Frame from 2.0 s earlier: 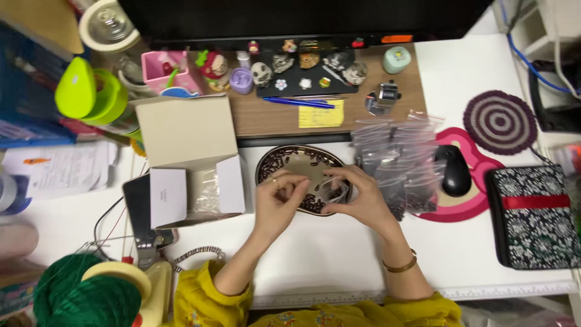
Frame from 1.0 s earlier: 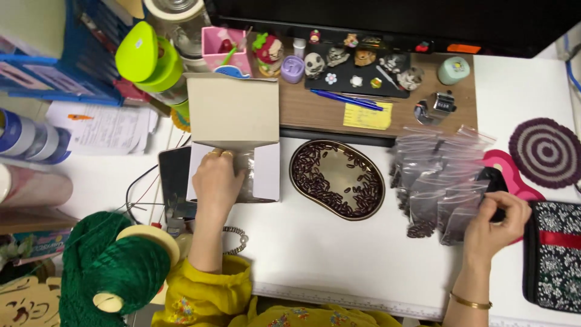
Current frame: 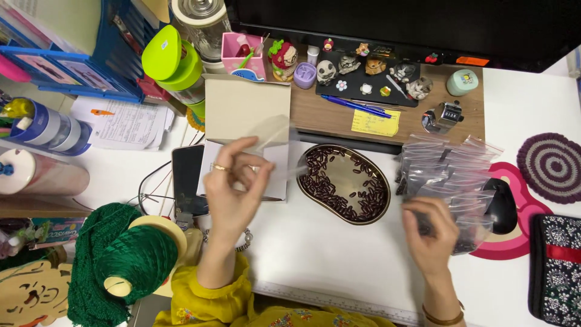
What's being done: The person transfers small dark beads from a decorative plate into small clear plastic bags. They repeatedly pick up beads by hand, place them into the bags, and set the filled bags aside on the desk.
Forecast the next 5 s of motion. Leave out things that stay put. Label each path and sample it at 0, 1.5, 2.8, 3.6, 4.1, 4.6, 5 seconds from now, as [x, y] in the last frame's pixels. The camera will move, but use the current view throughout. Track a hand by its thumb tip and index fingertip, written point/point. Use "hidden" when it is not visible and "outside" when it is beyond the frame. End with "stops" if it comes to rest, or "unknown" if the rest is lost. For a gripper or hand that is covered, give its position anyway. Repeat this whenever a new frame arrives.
small clear plastic zip bag: [275, 150] [367, 187] [369, 203] [371, 199] [371, 200] [372, 200] [375, 203]
left hand: [270, 168]/[254, 140] [353, 200]/[352, 199] [336, 192]/[341, 184] [359, 191]/[359, 182] [333, 191]/[328, 180] [364, 197]/[364, 189] [375, 195]/[376, 186]
right hand: [402, 209]/[404, 205] [382, 198]/[386, 202] [349, 210]/[361, 180] [350, 209]/[366, 178] stops

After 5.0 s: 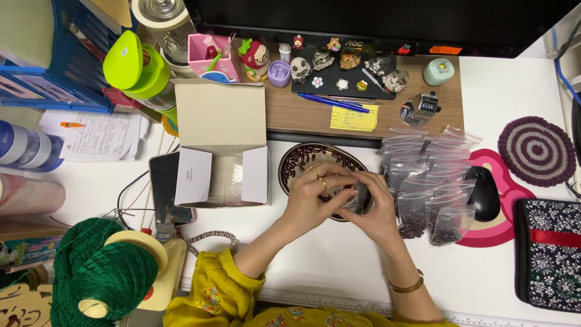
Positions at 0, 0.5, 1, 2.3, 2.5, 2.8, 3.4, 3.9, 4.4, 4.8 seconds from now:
left hand: [355, 191]/[356, 182] [317, 188]/[309, 174] [315, 183]/[303, 177] [314, 174]/[312, 171] [335, 176]/[331, 173] [351, 186]/[349, 182] [325, 181]/[323, 171] [345, 185]/[346, 179] [323, 175]/[311, 170] [313, 187]/[312, 183]

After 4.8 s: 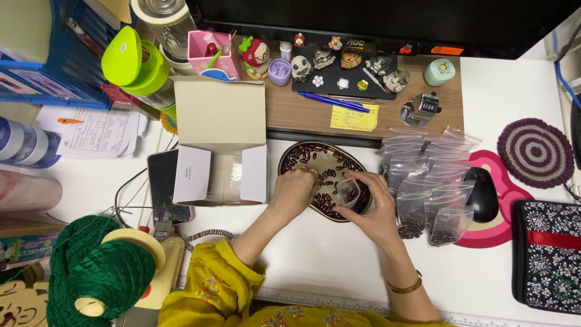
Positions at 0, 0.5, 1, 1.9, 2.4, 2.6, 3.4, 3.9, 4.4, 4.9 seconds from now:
left hand: [313, 187]/[312, 183] [351, 185]/[355, 181] [324, 189]/[312, 170] [349, 188]/[349, 183] [328, 176]/[327, 172] [320, 181]/[319, 182] [326, 178]/[327, 176] [345, 181]/[346, 177] [311, 178]/[313, 180] [331, 168]/[332, 163]

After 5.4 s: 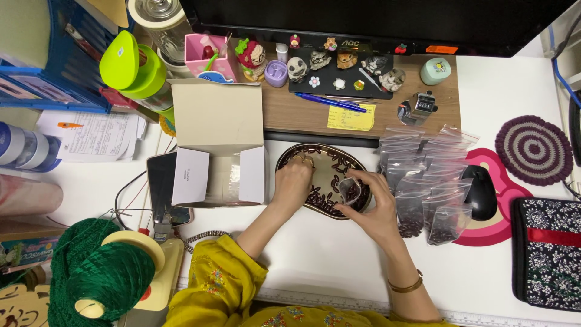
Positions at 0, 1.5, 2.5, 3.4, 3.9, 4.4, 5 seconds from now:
left hand: [308, 172]/[307, 169] [312, 189]/[306, 186] [317, 192]/[317, 188] [316, 186]/[309, 182] [347, 179]/[343, 178] [327, 185]/[325, 186] [326, 185]/[305, 161]

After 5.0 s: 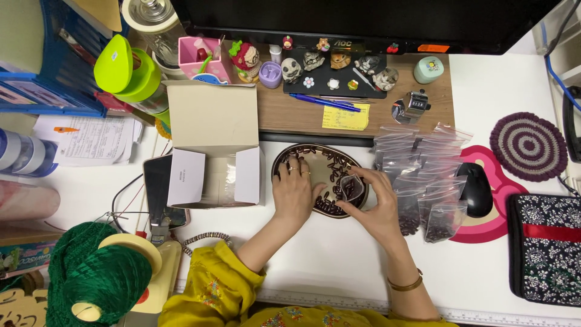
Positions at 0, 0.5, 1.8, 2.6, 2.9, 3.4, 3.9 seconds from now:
left hand: [323, 184]/[301, 161] [325, 188]/[321, 184] [354, 187]/[351, 172] [339, 175]/[339, 173] [331, 171]/[336, 166] [334, 181]/[327, 180] [346, 176]/[347, 170]

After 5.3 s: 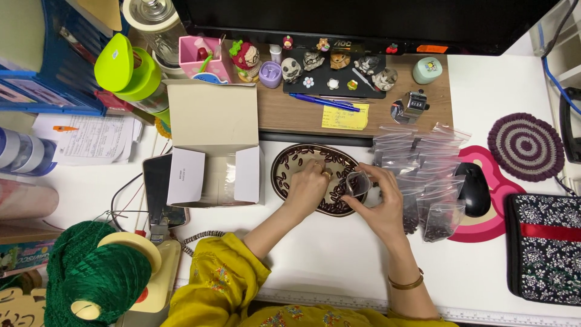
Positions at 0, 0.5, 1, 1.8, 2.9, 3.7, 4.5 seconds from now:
left hand: [327, 176]/[326, 177] [355, 175]/[356, 168] [333, 177]/[334, 178] [324, 164]/[325, 164] [328, 164]/[327, 157] [332, 162]/[330, 164] [320, 175]/[314, 165]

